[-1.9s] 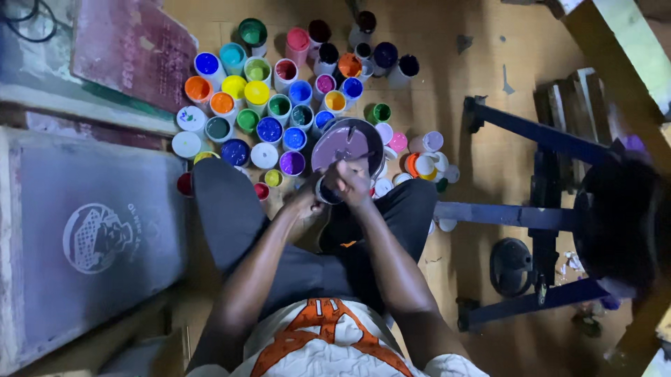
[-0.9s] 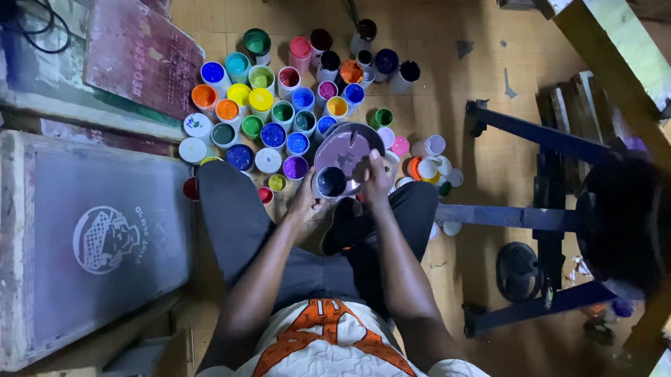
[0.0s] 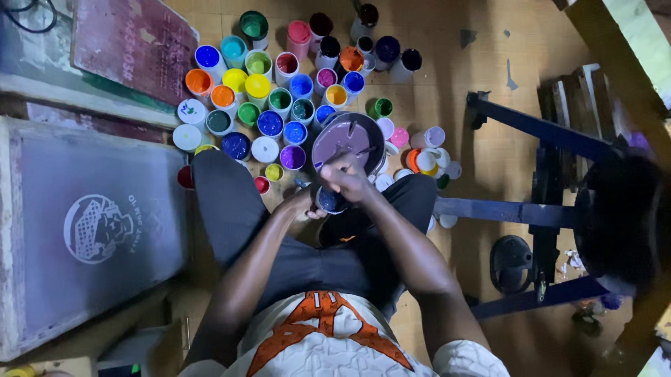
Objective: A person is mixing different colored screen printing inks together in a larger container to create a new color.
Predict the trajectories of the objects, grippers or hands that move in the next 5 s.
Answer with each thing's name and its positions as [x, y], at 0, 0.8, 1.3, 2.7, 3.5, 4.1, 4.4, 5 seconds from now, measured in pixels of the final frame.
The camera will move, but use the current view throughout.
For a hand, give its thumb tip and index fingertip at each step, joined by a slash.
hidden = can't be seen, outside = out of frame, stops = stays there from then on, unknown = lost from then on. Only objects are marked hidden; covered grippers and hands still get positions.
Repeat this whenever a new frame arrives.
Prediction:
small white cup of dark blue ink: [330, 199] [321, 178] [322, 173] [294, 155] [294, 161] [291, 157] [296, 159] [289, 155]
long ink-stained palette knife: hidden [331, 182] [330, 177] [329, 170] [310, 184] [316, 175] [319, 180] [311, 182]
left hand: [331, 182]/[328, 199] [318, 158]/[322, 178] [309, 159]/[316, 173] [271, 151]/[289, 155] [267, 152]/[280, 150] [265, 152]/[274, 145] [271, 151]/[282, 146] [261, 153]/[271, 146]
right hand: [322, 171]/[339, 192] [336, 185]/[341, 208] [335, 182]/[339, 201] [362, 180]/[353, 178] [324, 204]/[316, 190] [343, 194]/[336, 185] [335, 190]/[327, 183] [338, 209]/[328, 197]

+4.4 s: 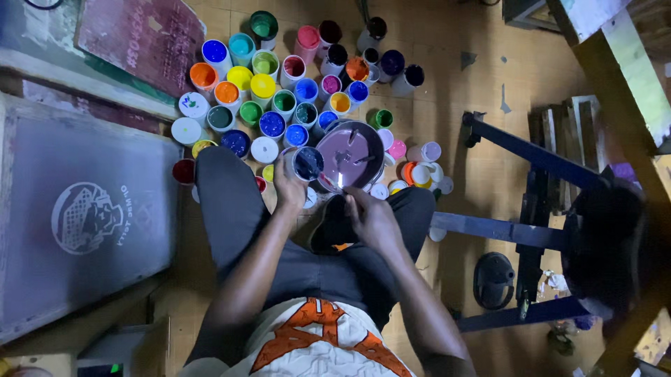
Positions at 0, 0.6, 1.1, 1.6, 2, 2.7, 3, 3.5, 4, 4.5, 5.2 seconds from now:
small white cup of dark blue ink: [305, 163] [296, 158] [308, 162] [310, 162] [304, 161] [317, 166] [315, 166] [305, 158] [309, 160] [318, 164] [327, 181]
long ink-stained palette knife: [332, 186] [325, 188] [338, 182] [322, 184] [329, 189] [344, 188] [333, 190] [331, 194] [344, 183] [355, 179] [360, 176]
left hand: [281, 154]/[292, 149] [269, 154]/[279, 148] [285, 153]/[291, 150] [285, 154]/[292, 150] [280, 154]/[290, 152] [293, 157]/[303, 153] [294, 157]/[307, 152] [278, 149]/[287, 145] [281, 150]/[296, 147] [297, 148]/[314, 159] [317, 160]/[321, 176]
right hand: [348, 198]/[340, 191] [350, 218]/[340, 205] [355, 205]/[348, 196] [331, 211]/[324, 196] [349, 222]/[340, 206] [358, 211]/[352, 203] [341, 219]/[336, 210] [350, 224]/[341, 217] [364, 213]/[357, 215] [383, 201]/[378, 193] [404, 184]/[414, 192]

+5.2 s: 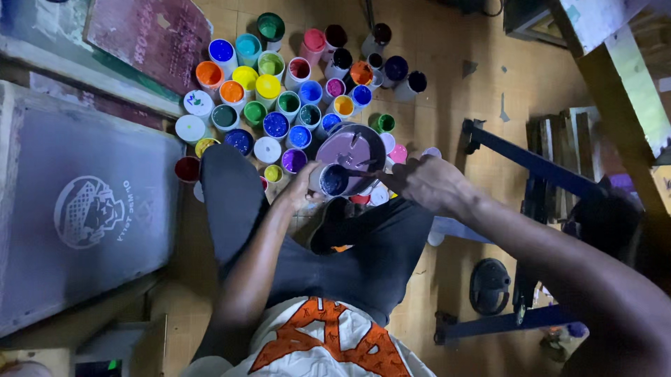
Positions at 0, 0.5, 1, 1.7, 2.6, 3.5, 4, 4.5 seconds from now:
small white cup of dark blue ink: [330, 179] [329, 175] [323, 172] [320, 170] [311, 160] [316, 153] [331, 151] [315, 149]
long ink-stained palette knife: [365, 174] [367, 173] [359, 190] [351, 182] [355, 173] [350, 165] hidden hidden
left hand: [321, 158]/[324, 175] [315, 160]/[326, 151] [307, 152]/[311, 146] [304, 154]/[311, 147] [293, 150]/[302, 145] [300, 143]/[312, 142] [315, 127]/[323, 136] [319, 153]/[304, 138]
right hand: [407, 183]/[417, 192] [419, 205]/[426, 212] [407, 225]/[413, 225] [378, 209]/[365, 189] [382, 200]/[380, 195] [342, 170]/[344, 170] [347, 170]/[351, 158] [342, 165]/[344, 164]

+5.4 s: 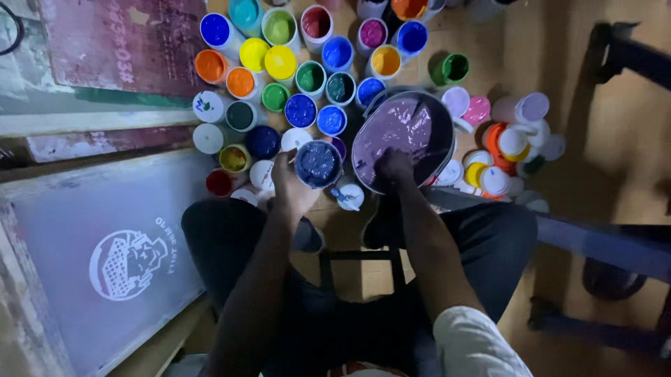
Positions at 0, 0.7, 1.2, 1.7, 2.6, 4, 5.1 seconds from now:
small white cup of dark blue ink: [318, 164] [333, 155] [340, 156] [342, 159] [351, 151] [358, 150] [368, 143]
dark cleaning sponge: hidden [386, 158] [388, 152] [391, 155] [392, 146] [401, 146] [416, 156]
left hand: [297, 146]/[307, 142] [311, 138]/[320, 144] [317, 139]/[326, 144] [320, 141]/[329, 145] [329, 136]/[340, 138] [336, 133]/[345, 139] [353, 122]/[360, 122]
right hand: [378, 160]/[382, 155] [394, 149]/[391, 148] [398, 141]/[394, 145] [379, 154]/[387, 147] [396, 136]/[391, 135] [390, 141]/[396, 134] [416, 150]/[425, 132]

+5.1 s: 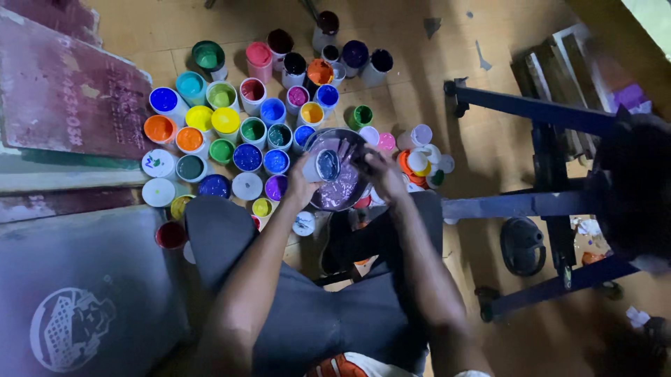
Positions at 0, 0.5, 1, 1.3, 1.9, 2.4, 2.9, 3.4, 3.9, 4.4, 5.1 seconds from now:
small white cup of dark blue ink: [322, 165] [328, 168] [331, 175] [327, 180] [333, 171] [329, 178] [333, 175] [331, 172] [328, 181] [334, 177] [334, 177]
dark cleaning sponge: [362, 160] [347, 173] [349, 175] [348, 176] [350, 176] [348, 175] [355, 170] [350, 175] [348, 177] [353, 172] [354, 174]
left hand: [308, 150]/[312, 152] [318, 150]/[320, 151] [325, 154]/[327, 163] [330, 162]/[332, 174] [320, 150]/[325, 147] [325, 158]/[327, 167] [321, 148]/[335, 159] [324, 157]/[328, 159] [328, 161]/[329, 171] [326, 148]/[336, 163] [331, 158]/[333, 170]
right hand: [361, 153]/[363, 144] [339, 176]/[346, 176] [343, 173]/[347, 172] [347, 174]/[347, 169] [339, 179]/[346, 178] [345, 175]/[347, 171] [351, 171]/[350, 167] [341, 175]/[346, 174] [348, 179]/[349, 172] stops

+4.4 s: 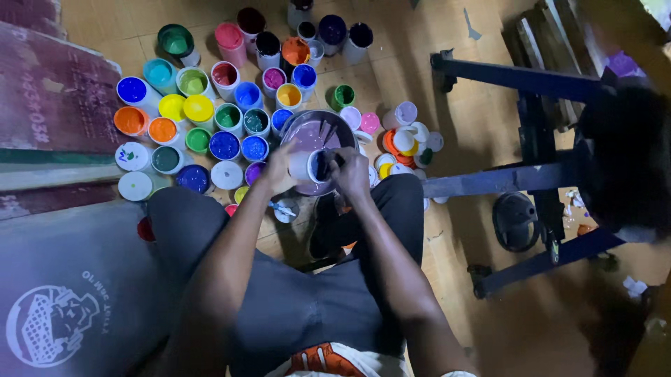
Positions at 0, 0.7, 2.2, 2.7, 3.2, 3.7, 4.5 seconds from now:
dark cleaning sponge: [330, 159] [332, 161] [356, 147] [343, 157] [334, 158] stops
left hand: [299, 135]/[312, 150] [308, 145]/[312, 157] [302, 148]/[313, 155] [298, 140]/[308, 151] [305, 140]/[310, 154] [310, 145]/[313, 159] [299, 137]/[302, 133]
right hand: [330, 161]/[329, 154] [327, 163]/[328, 158] [348, 148]/[357, 132] [333, 157]/[336, 150] [328, 161]/[336, 156] [331, 158]/[334, 151] [322, 159]/[331, 150]

